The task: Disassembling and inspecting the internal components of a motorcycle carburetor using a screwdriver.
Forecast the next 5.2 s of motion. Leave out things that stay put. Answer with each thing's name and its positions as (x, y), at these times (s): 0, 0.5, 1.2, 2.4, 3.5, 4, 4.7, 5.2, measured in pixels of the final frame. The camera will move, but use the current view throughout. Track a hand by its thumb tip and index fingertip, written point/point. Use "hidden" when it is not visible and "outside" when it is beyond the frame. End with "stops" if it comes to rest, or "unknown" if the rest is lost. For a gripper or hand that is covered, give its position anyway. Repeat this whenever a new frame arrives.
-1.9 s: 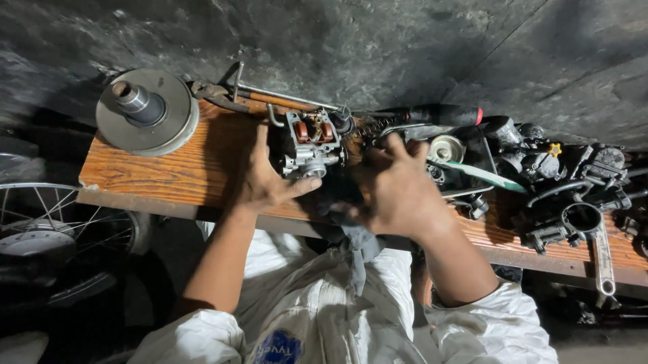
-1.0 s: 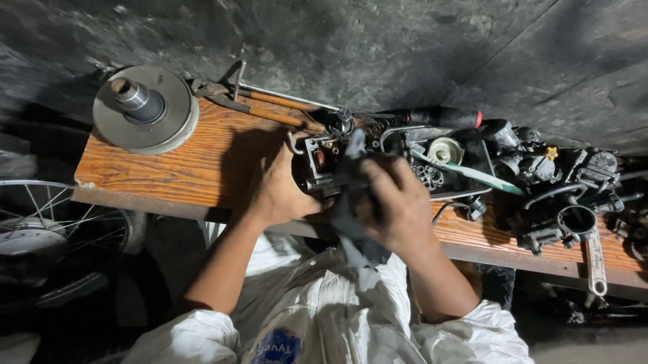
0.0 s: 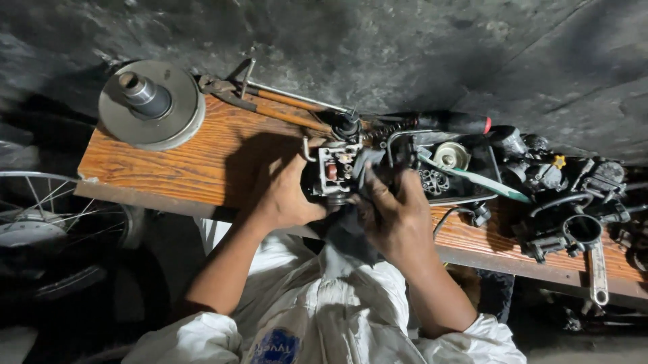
silver carburetor body with copper-colored floats: (337, 172) (336, 170) (334, 164) (333, 162) (336, 164) (341, 161) (340, 157) (337, 157)
gray cloth rag: (356, 207) (345, 219) (359, 210) (345, 223) (310, 231) (317, 151) (323, 164) (329, 162)
left hand: (326, 205)/(325, 147) (325, 209)/(323, 143) (320, 200)/(317, 143) (321, 204)/(305, 161) (285, 217)/(299, 207) (314, 173)/(322, 146) (324, 178)/(336, 174) (325, 183)/(347, 175)
right hand: (362, 197)/(366, 170) (352, 211)/(337, 191) (381, 185)/(384, 170) (361, 213)/(358, 198) (338, 236)/(330, 219) (345, 189)/(357, 166) (342, 189)/(355, 164) (337, 194)/(360, 166)

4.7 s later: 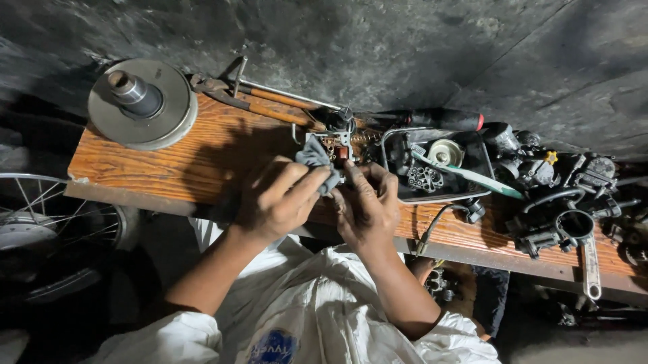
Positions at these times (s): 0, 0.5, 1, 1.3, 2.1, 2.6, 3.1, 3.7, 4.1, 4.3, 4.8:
gray cloth rag: (317, 162) (323, 160) (320, 161) (321, 158) (321, 147) (316, 144) (315, 142) (321, 145) stops
left hand: (318, 176)/(330, 172) (318, 181)/(341, 173) (323, 181)/(341, 175) (329, 182)/(342, 172) (333, 173)/(343, 166) (338, 180)/(348, 166) (333, 174)/(340, 169) (338, 174)/(343, 172) (335, 173)/(346, 172) (342, 168)/(339, 171) (336, 180)/(346, 172)

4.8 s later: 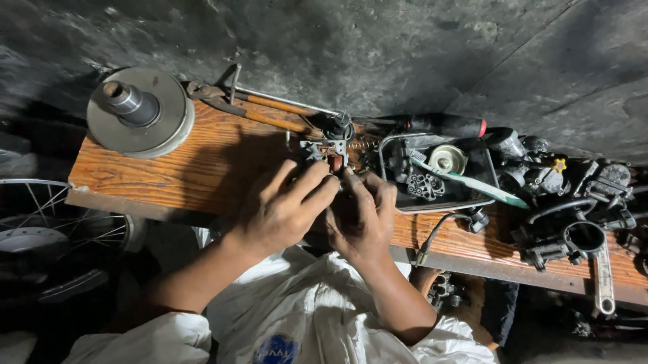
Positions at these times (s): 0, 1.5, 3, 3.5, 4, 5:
silver carburetor body with copper-colored floats: (328, 159) (326, 158) (325, 157) (320, 169) stops
gray cloth rag: (312, 156) (311, 156) (311, 155) (275, 202) (326, 256) (330, 260)
left hand: (326, 190)/(337, 182) (324, 183)/(343, 174) (333, 188)/(343, 183) (270, 171)/(262, 169) (326, 243)/(320, 235) (325, 245)/(335, 238)
right hand: (330, 202)/(349, 174) (331, 202)/(349, 174) (329, 201)/(348, 172) (329, 204)/(348, 174) (320, 281)/(333, 228) (345, 249)/(346, 243)

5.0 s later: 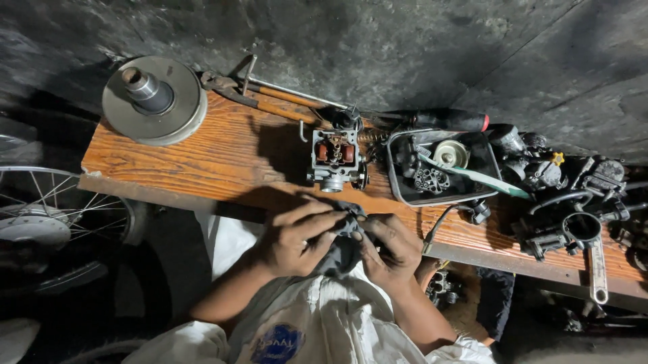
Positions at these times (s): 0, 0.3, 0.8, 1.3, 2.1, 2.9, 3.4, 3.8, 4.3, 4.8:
silver carburetor body with copper-colored floats: (335, 159) (335, 159) (333, 158) (325, 165) (322, 172) (313, 174) (323, 175) (323, 174) (321, 170) (320, 168)
gray cloth rag: (341, 243) (346, 229) (351, 226) (354, 225) (360, 218) (357, 215) (347, 218) (348, 218) (348, 207) (342, 208)
left hand: (336, 229)/(346, 222) (316, 184)/(295, 135) (330, 181)/(289, 100) (337, 190)/(294, 126) (334, 192)/(306, 156) (325, 185)/(305, 155) (333, 198)/(331, 184) (337, 206)/(335, 188) (336, 203)/(343, 191) (333, 200)/(343, 195)
right hand: (356, 233)/(357, 227) (361, 232)/(358, 224) (362, 236)/(361, 225) (365, 227)/(368, 219) (381, 203)/(383, 201) (375, 201)/(379, 195) (351, 189)/(357, 189) (361, 197)/(365, 210) (360, 182)/(366, 174) (357, 204)/(350, 195)

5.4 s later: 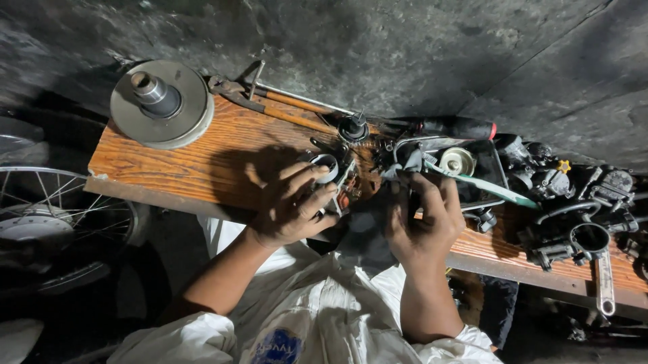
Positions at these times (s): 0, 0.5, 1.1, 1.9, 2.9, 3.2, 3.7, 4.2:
gray cloth rag: (373, 217) (367, 210) (368, 217) (362, 223) (340, 226) (343, 218) (341, 199) (345, 230)
left hand: (342, 206)/(338, 189) (346, 207)/(336, 185) (337, 198)/(327, 168) (338, 193)/(325, 163) (337, 194)/(322, 166) (345, 201)/(326, 164) (321, 180)/(328, 161) (346, 199)/(326, 163)
right hand: (406, 185)/(409, 179) (383, 185)/(381, 176) (381, 182)/(376, 167) (368, 192)/(361, 173) (357, 220)/(355, 203) (347, 225)/(339, 210) (330, 212)/(329, 193) (373, 212)/(373, 203)

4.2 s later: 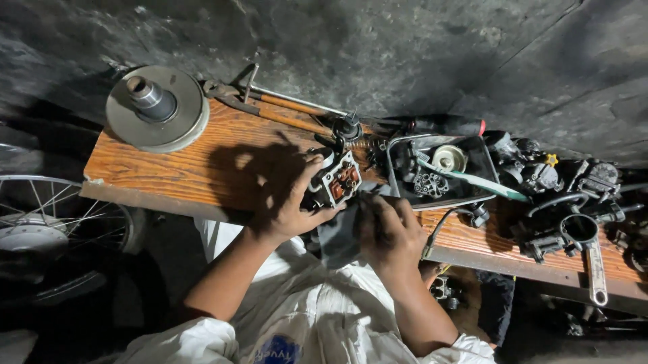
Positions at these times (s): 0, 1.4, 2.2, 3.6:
gray cloth rag: (341, 229) (336, 224) (346, 223) (334, 217)
left hand: (341, 197)/(321, 161) (336, 196)/(320, 163) (331, 196)/(321, 164) (326, 180)/(322, 154)
right hand: (368, 209)/(368, 201) (353, 215)/(350, 200) (365, 219)/(366, 206) (351, 181)/(362, 182)

